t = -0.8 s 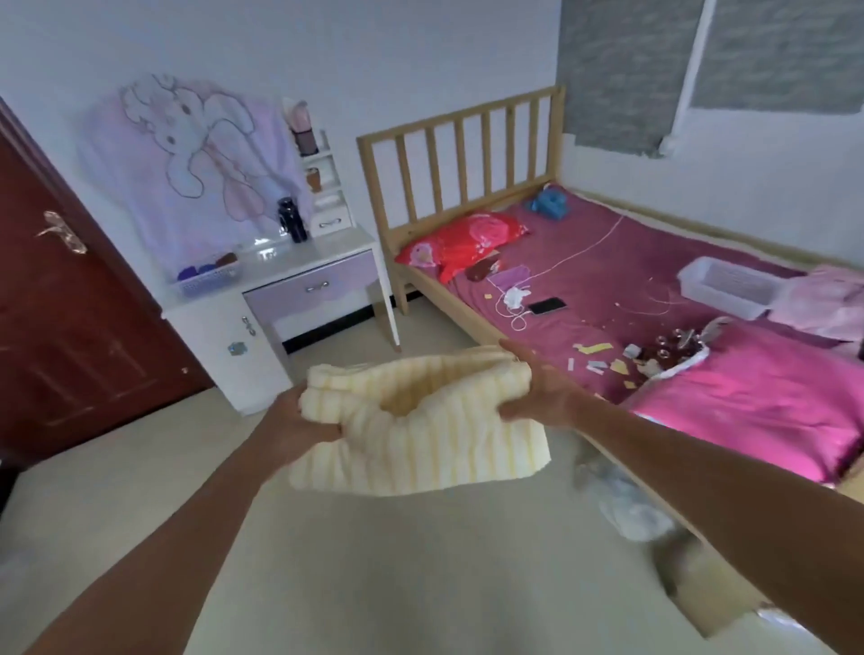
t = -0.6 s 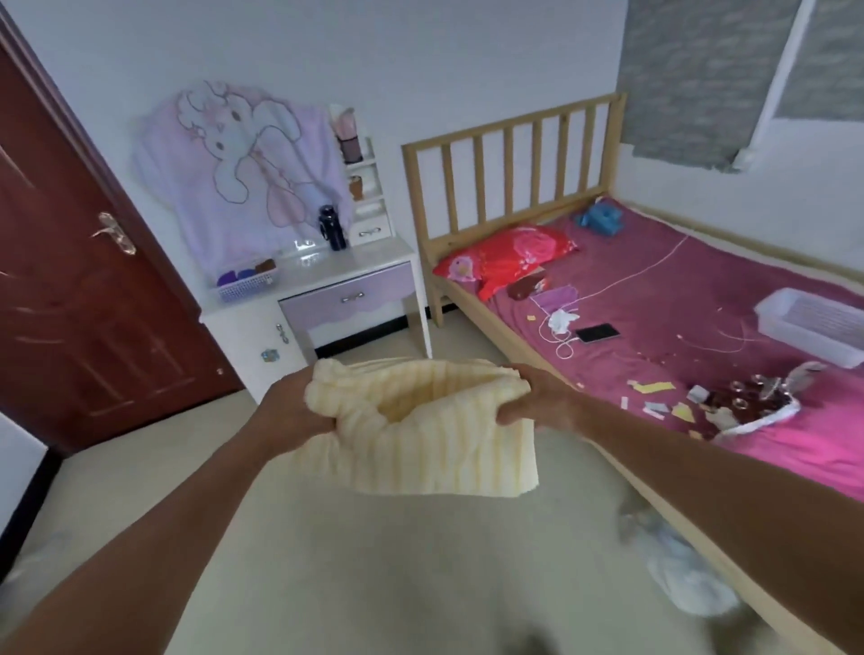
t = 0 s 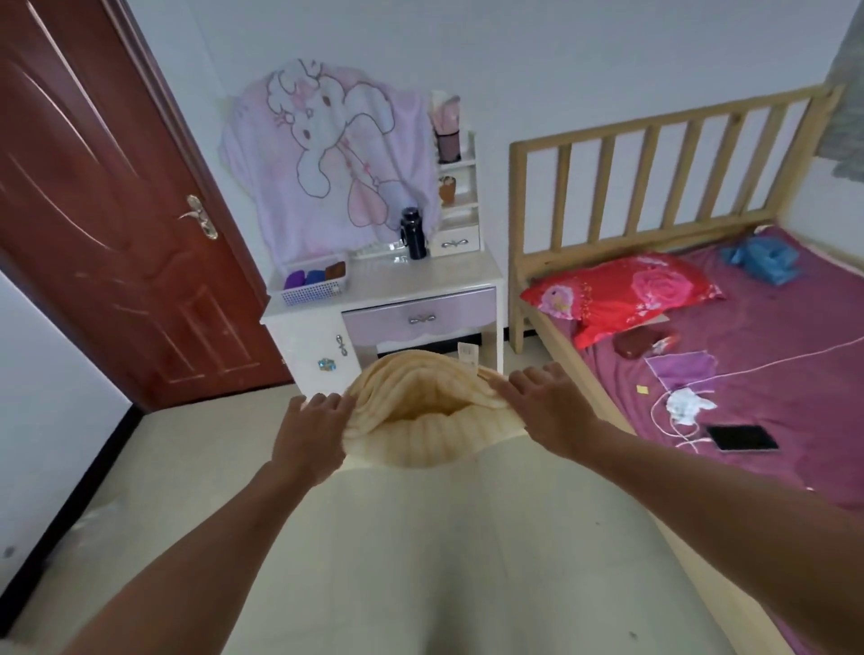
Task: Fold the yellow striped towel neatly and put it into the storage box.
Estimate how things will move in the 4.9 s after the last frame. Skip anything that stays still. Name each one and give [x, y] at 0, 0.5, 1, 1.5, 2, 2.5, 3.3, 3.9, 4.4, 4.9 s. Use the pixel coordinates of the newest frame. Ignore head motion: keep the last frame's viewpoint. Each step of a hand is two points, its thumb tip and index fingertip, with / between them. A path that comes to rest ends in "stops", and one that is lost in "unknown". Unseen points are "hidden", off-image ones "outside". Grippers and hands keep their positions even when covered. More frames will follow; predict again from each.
yellow striped towel: [429, 412] [399, 298] [370, 253] [318, 241] [300, 257] [311, 264] stops
left hand: [329, 455]/[343, 414] [332, 345]/[337, 313] [335, 293]/[329, 273] [286, 265]/[282, 254] [265, 260]/[265, 253] [276, 254]/[274, 253] [279, 250]/[268, 258] [285, 258]/[277, 266] [286, 248]/[288, 246] [292, 259]/[293, 268]
right hand: [541, 424]/[508, 385] [475, 306]/[455, 278] [424, 244]/[409, 231] [364, 237]/[354, 225] [332, 244]/[334, 238] [341, 246]/[351, 248] [329, 248]/[347, 241] [329, 251]/[348, 242] [328, 250]/[337, 245] [313, 244]/[327, 252]

